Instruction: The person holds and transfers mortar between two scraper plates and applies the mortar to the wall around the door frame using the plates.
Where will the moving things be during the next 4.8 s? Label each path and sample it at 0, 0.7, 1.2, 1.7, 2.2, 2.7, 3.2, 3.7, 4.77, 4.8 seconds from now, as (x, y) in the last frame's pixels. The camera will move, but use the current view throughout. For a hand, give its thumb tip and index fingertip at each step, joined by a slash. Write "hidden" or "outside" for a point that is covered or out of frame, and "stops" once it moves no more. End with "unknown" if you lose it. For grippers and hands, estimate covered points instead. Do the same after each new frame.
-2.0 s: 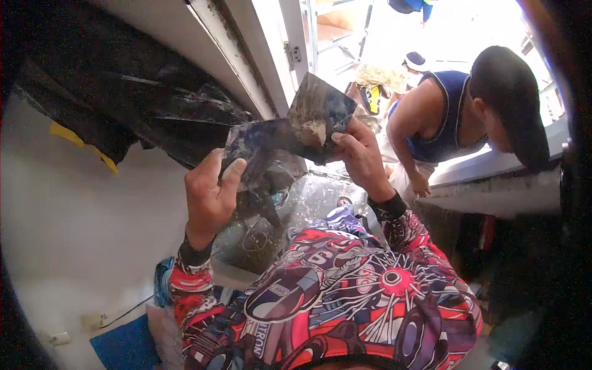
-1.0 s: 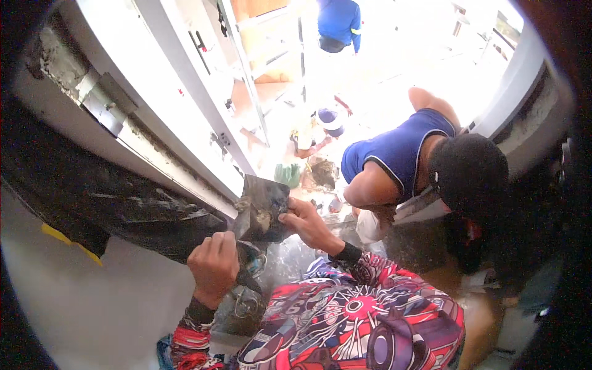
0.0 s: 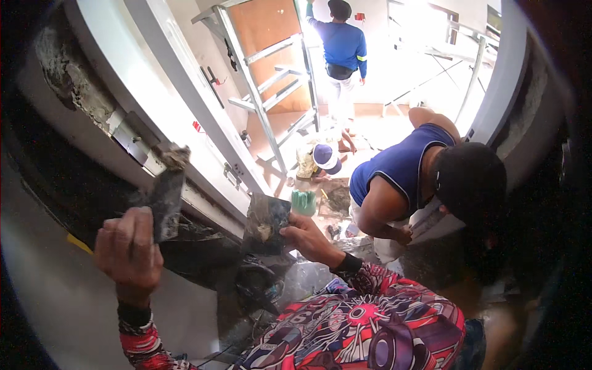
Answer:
blue metal scraper plate: (166, 199) (77, 93) (47, 95) (49, 100) (41, 99) (35, 90) (46, 97) (71, 112) hidden hidden
metal scraper plate with mortar: (267, 225) (279, 224) (279, 226) (277, 224) (278, 224) (275, 226) (282, 223) stops
left hand: (148, 233)/(142, 206) (54, 126)/(53, 115) (32, 93)/(33, 86) (37, 90)/(38, 101) (30, 85)/(29, 86) unknown
right hand: (284, 231)/(278, 227) (296, 228)/(283, 221) (296, 232)/(284, 224) (295, 227)/(283, 217) (295, 227)/(284, 220) (291, 229)/(279, 222) (299, 226)/(288, 221) (294, 228)/(283, 222) (298, 225)/(287, 220) (298, 225)/(287, 220)

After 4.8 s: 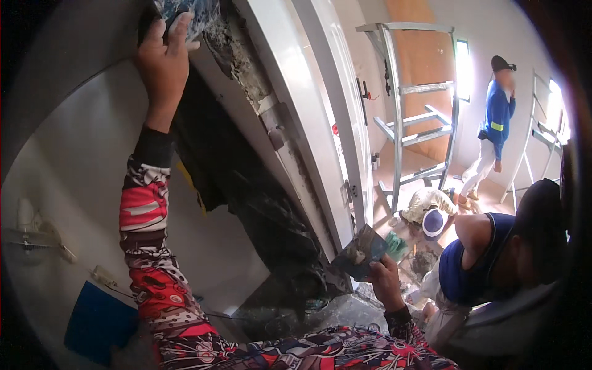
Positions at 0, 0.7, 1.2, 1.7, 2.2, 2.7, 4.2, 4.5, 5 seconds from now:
blue metal scraper plate: (190, 11) (231, 21) (266, 41) (285, 73) (300, 109) (337, 220) (362, 246) (365, 250) (372, 243)
metal scraper plate with mortar: (361, 253) (369, 253) (364, 254) (363, 253) (361, 253) (374, 261) (398, 258) (397, 264) (398, 254)
left hand: (190, 18)/(187, 27) (230, 39)/(225, 45) (243, 73)/(249, 55) (258, 104)/(265, 85) (267, 130)/(275, 109) (325, 227)/(326, 227) (351, 254)/(356, 252) (356, 256)/(365, 251) (354, 256)/(352, 254)
right hand: (374, 263)/(368, 253) (380, 264)/(374, 254) (377, 265)/(370, 253) (375, 265)/(369, 253) (374, 264)/(367, 256) (387, 271)/(382, 262) (411, 269)/(408, 256) (411, 270)/(406, 261) (406, 268)/(407, 257)

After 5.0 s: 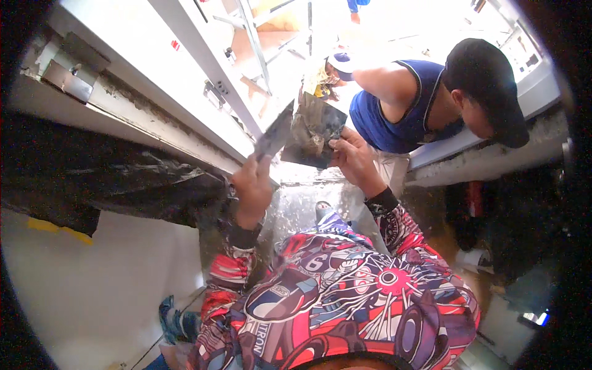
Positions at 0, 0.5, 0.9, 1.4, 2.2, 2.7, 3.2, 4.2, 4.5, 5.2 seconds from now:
blue metal scraper plate: (275, 134) (263, 148) (275, 156) (260, 155) (270, 153) (291, 147) (278, 153) (251, 157) (262, 163) (248, 174)
metal scraper plate with mortar: (314, 130) (326, 116) (310, 145) (328, 121) (301, 150) (311, 152) (311, 139) (300, 174) (295, 154) (303, 135)
left hand: (265, 160)/(262, 159) (256, 172)/(258, 158) (265, 149)/(276, 142) (257, 162)/(253, 155) (265, 162)/(264, 150) (270, 162)/(274, 146) (264, 180)/(268, 154) (247, 169)/(244, 157) (259, 172)/(259, 166) (249, 186)/(243, 179)
right hand: (332, 142)/(325, 129) (345, 132)/(338, 116) (327, 155)/(315, 141) (343, 135)/(337, 126) (329, 173)/(314, 153) (323, 159)/(316, 148) (330, 152)/(322, 138) (318, 179)/(308, 166) (313, 169)/(305, 158) (325, 141)/(311, 124)

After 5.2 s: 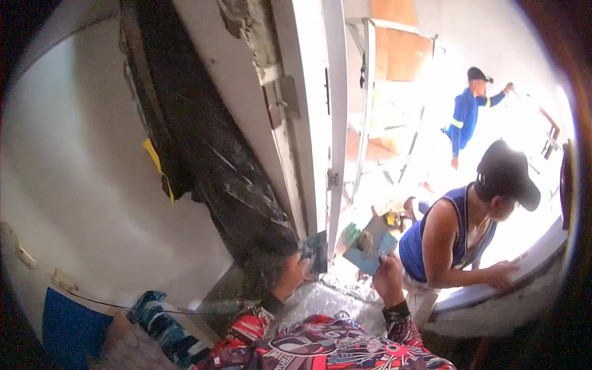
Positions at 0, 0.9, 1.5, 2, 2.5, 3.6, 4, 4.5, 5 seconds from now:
blue metal scraper plate: (313, 253) (275, 212) (296, 220) (315, 222) outside outside outside (309, 99) (345, 194)
metal scraper plate with mortar: (371, 246) (337, 214) (339, 220) (339, 227) (344, 217) (355, 214) (353, 212) (364, 191) (376, 191)
left hand: (308, 262)/(306, 255) (260, 218)/(254, 207) (285, 225)/(278, 211) (288, 231)/(295, 223) outside outside outside (289, 100)/(277, 71) (340, 202)/(348, 188)
right hand: (384, 257)/(381, 241) (350, 229)/(345, 215) (347, 239)/(343, 222) (355, 241)/(346, 226) (359, 231)/(351, 215) (370, 226)/(361, 214) (367, 223)/(358, 211) (378, 206)/(369, 195) (384, 206)/(379, 193)

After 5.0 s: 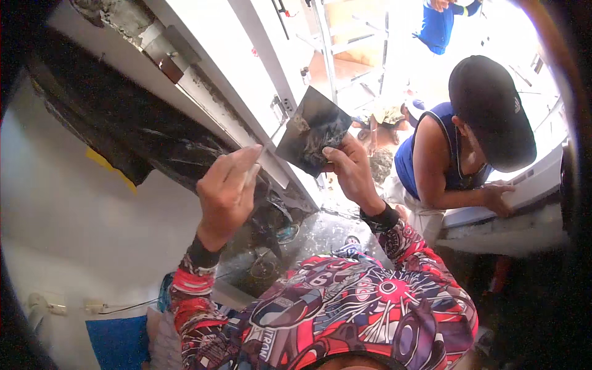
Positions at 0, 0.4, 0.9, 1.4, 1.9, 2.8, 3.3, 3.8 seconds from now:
blue metal scraper plate: (255, 155) (292, 150) (254, 135) hidden hidden hidden hidden hidden
metal scraper plate with mortar: (314, 131) (314, 138) (332, 135) (332, 137) (336, 142) (319, 143) (317, 146) (314, 145)
left hand: (253, 166)/(255, 148) (276, 175)/(282, 158) (244, 142)/(247, 137) unknown
right hand: (327, 149)/(319, 132) (326, 153)/(318, 142) (348, 139)/(338, 133) (346, 141)/(335, 134) (351, 148)/(342, 141) (332, 150)/(324, 142) (331, 152)/(320, 144) (326, 153)/(317, 144)

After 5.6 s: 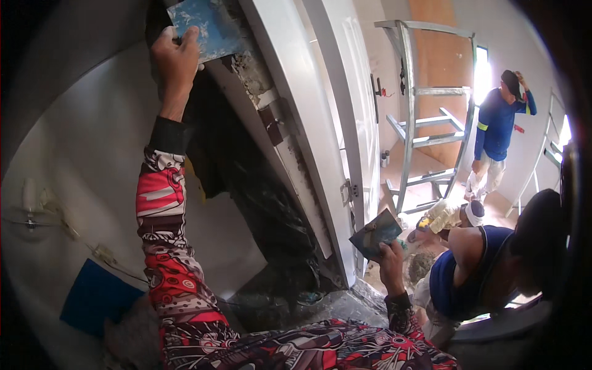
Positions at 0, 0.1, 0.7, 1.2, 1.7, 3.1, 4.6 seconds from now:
blue metal scraper plate: (205, 30) (196, 27) (177, 81) (321, 247) (354, 267) (320, 281) (363, 266)
metal scraper plate with mortar: (376, 235) (379, 237) (366, 242) (345, 252) (373, 290) (378, 298) (403, 300)
left hand: (196, 25)/(194, 31) (188, 24)/(186, 34) (159, 91)/(159, 86) (317, 233)/(328, 238) (348, 258)/(351, 259) (311, 282)/(317, 273) (354, 266)/(358, 267)
right hand: (381, 244)/(378, 237) (385, 245)/(382, 238) (375, 251)/(372, 244) (352, 268)/(352, 254) (372, 307)/(378, 294) (382, 306)/(378, 305) (404, 312)/(400, 314)

